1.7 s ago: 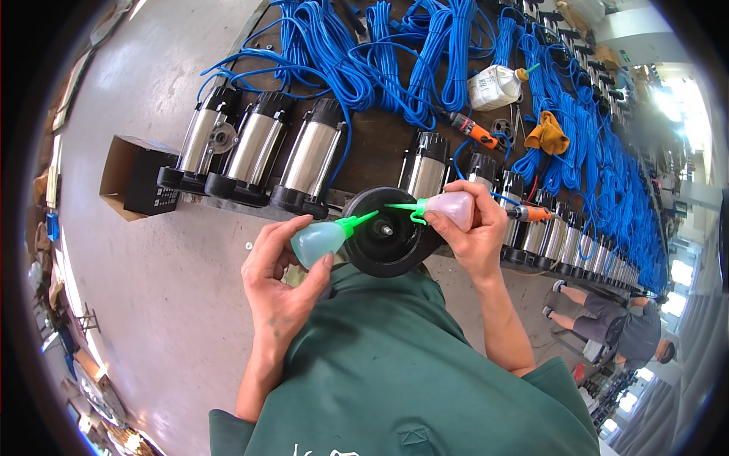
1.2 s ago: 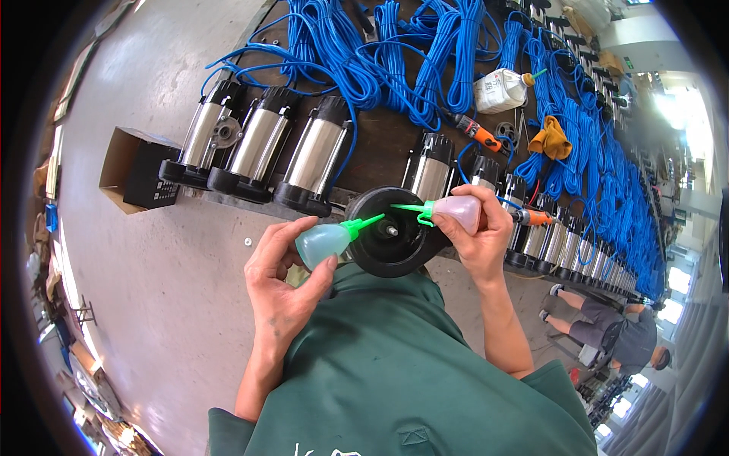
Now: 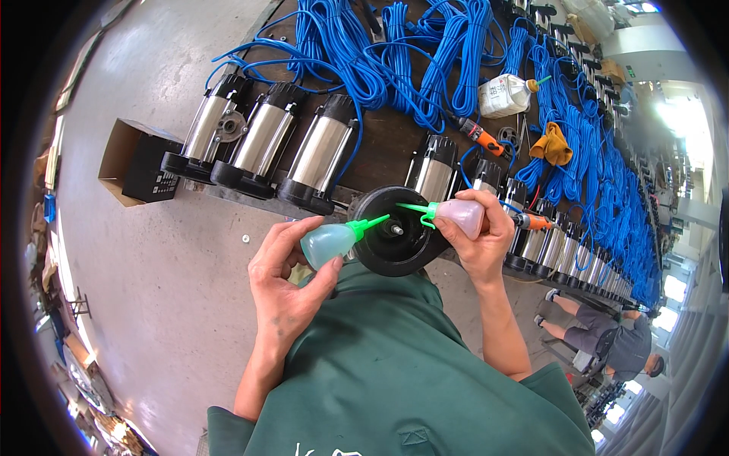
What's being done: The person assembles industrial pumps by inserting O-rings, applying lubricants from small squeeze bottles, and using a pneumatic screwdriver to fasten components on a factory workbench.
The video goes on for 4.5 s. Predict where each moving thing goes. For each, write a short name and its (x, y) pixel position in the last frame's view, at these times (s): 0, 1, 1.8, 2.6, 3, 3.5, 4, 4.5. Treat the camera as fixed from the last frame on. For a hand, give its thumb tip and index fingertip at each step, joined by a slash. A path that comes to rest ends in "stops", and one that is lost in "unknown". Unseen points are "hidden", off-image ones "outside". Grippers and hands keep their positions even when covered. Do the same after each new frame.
blue squeeze bottle with green nozzle: (331, 241) (334, 239) (331, 240) (317, 235) (327, 237) (326, 234) (325, 231) (325, 227)
pink squeeze bottle with green nozzle: (458, 217) (456, 218) (477, 209) (393, 107) (375, 121) (381, 121) stops
left hand: (335, 260)/(321, 221) (335, 258)/(322, 218) (332, 260)/(317, 222) (317, 255)/(297, 210) (328, 256)/(308, 213) (326, 255)/(309, 214) (327, 251)/(310, 210) (324, 248)/(307, 206)
right hand: (434, 220)/(458, 199) (433, 221)/(457, 199) (474, 206)/(472, 186) (384, 119)/(396, 102) (380, 125)/(385, 112) (364, 157)/(363, 152) (358, 163)/(358, 163) (356, 158)/(358, 161)

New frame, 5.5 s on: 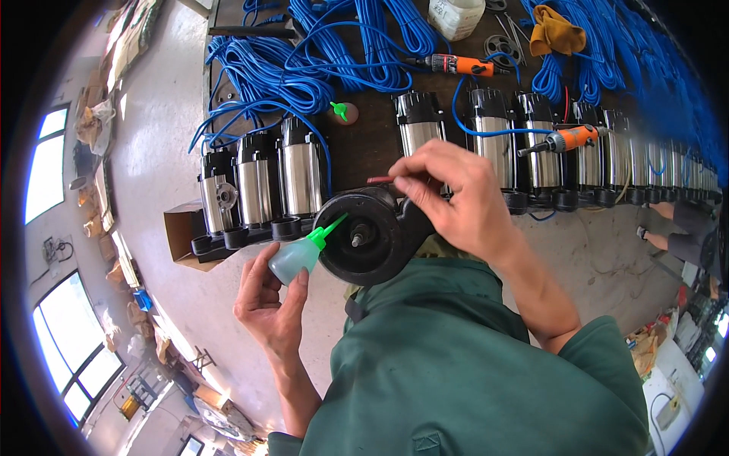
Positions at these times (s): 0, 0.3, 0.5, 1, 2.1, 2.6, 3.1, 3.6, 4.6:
thin red stick: (382, 179) (366, 215) stops
left hand: (302, 273)/(276, 243) (300, 271)/(276, 243) (300, 268)/(277, 241) (291, 265)/(274, 237) (268, 261)/(291, 235) (273, 261)/(302, 231) stops
right hand: (403, 182)/(402, 174) (379, 218)/(387, 215) (376, 220)/(381, 217) (375, 216)/(378, 213) (374, 212)/(368, 211) (378, 212)/(377, 207) stops

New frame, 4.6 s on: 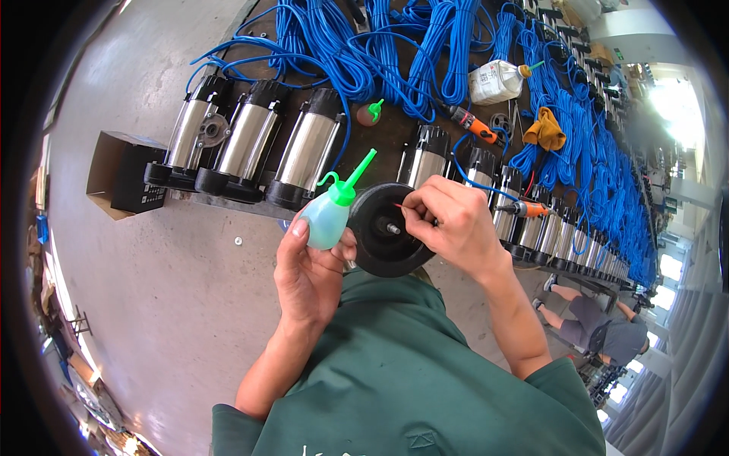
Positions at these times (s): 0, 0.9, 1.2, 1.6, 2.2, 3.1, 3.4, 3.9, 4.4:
blue squeeze bottle with green nozzle: (327, 217) (322, 217) (322, 216) (324, 215) (322, 217) (324, 217) (322, 218) (321, 216) (308, 203)
thin red stick: (399, 206) (401, 202) (402, 202) (401, 200) (406, 205) (403, 204) (404, 203) (406, 203) (456, 205)
left hand: (294, 222)/(330, 203) (289, 220)/(325, 201) (288, 218)/(327, 200) (289, 218)/(328, 200) (289, 217)/(326, 201) (290, 219)/(326, 201) (289, 220)/(325, 201) (288, 219)/(323, 203) (270, 207)/(303, 194)
right hand: (410, 214)/(416, 209) (410, 209)/(419, 207) (412, 209)/(420, 208) (411, 209)/(418, 206) (418, 216)/(425, 212) (413, 211)/(419, 210) (416, 213)/(424, 212) (422, 213)/(428, 210) (475, 207)/(482, 209)

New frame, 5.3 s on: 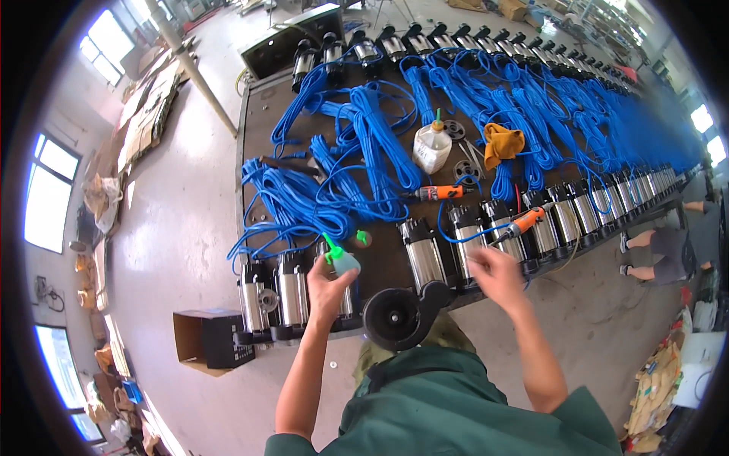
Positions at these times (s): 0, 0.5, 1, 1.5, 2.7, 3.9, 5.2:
blue squeeze bottle with green nozzle: (343, 262) (386, 259) stops
round metal impeller: (268, 300) (268, 300) (267, 300) (265, 299) (394, 319) (396, 313) (391, 318)
left hand: (358, 271)/(348, 257) (390, 267)/(384, 249) (272, 308)/(261, 282) (269, 310)/(257, 288) (396, 333)/(379, 286) (383, 330)/(398, 296) (396, 311)/(409, 286)
right hand: (470, 265)/(477, 258) (414, 224)/(416, 223) (462, 231)/(462, 229) (516, 236)/(517, 241) (406, 304)/(407, 298) (414, 314)/(420, 315) (546, 221)/(545, 207)

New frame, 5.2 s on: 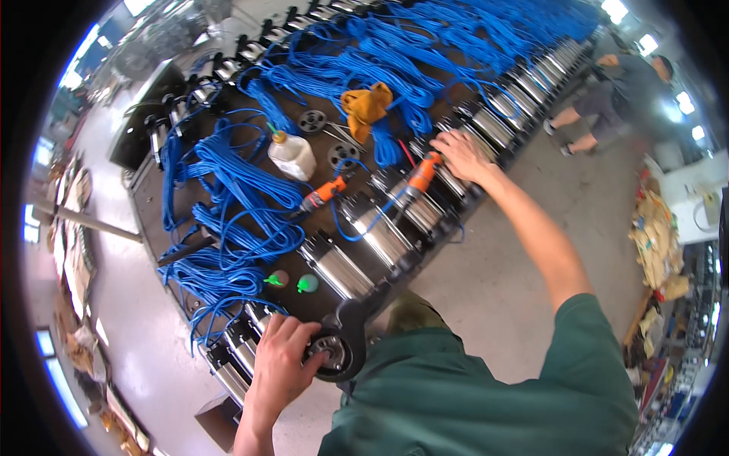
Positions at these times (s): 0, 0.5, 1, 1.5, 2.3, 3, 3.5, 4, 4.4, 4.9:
round metal impeller: (328, 352) (324, 361) (329, 361) (339, 349) (273, 352) (263, 363) (322, 359) (333, 351) (335, 347) (328, 355)
large oil bottle with yellow cap: (293, 156) (293, 156) (286, 159) (357, 183) (405, 350) (393, 347) (415, 317) (425, 313) (407, 267) (299, 137)
left hand: (321, 351)/(317, 326) (316, 242)/(311, 228) (318, 362)/(309, 334) (321, 358)/(316, 341) (270, 378)/(250, 350) (268, 387)/(242, 363) (319, 381)/(304, 353) (328, 374)/(317, 346) (330, 368)/(321, 336) (327, 352)/(312, 322)
right hand: (446, 161)/(438, 148) (428, 153)/(417, 135) (290, 176)/(304, 147) (371, 203)/(367, 158) (436, 352)/(407, 317) (426, 344)/(395, 310) (442, 325)/(417, 289) (443, 324)/(427, 280) (426, 275)/(413, 219) (300, 151)/(311, 117)

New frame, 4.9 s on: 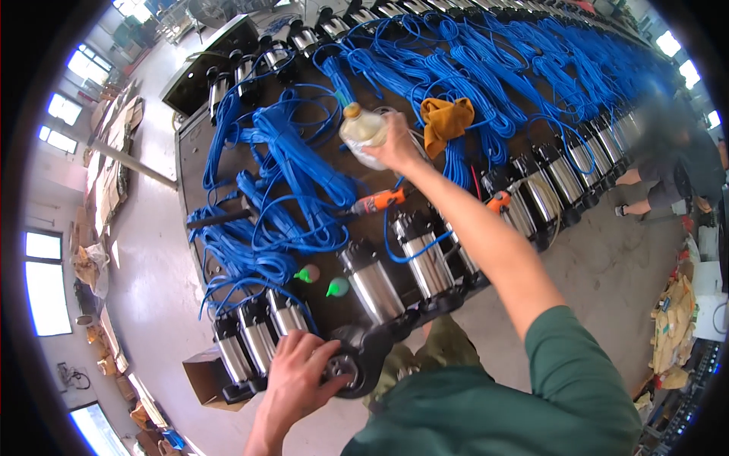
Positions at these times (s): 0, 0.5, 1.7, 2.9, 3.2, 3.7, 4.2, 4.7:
large oil bottle with yellow cap: (367, 136) (354, 145) stops
orange pneumatic screwdriver with red label: (377, 202) (377, 202) (349, 190) outside (394, 455) (468, 411) (464, 410) (385, 415)
orange pneumatic screwdriver with silver nose: (498, 203) (480, 215) (464, 172) stops
translucent yellowish air hose: (552, 218) (550, 224) (560, 218) hidden hidden (578, 345) (607, 356) (606, 393)
left hand: (341, 370)/(336, 339) (404, 223)/(403, 211) (352, 211)/(343, 194) (335, 418)/(318, 409) (369, 422)/(360, 415) (440, 410)/(439, 402) (336, 384)/(333, 364) (334, 370)/(350, 348)
right hand: (365, 149)/(384, 118) (503, 197)/(496, 185) (524, 140)/(529, 147) outside outside (508, 408)/(482, 389) (447, 401)/(453, 372) (358, 394)/(356, 371)

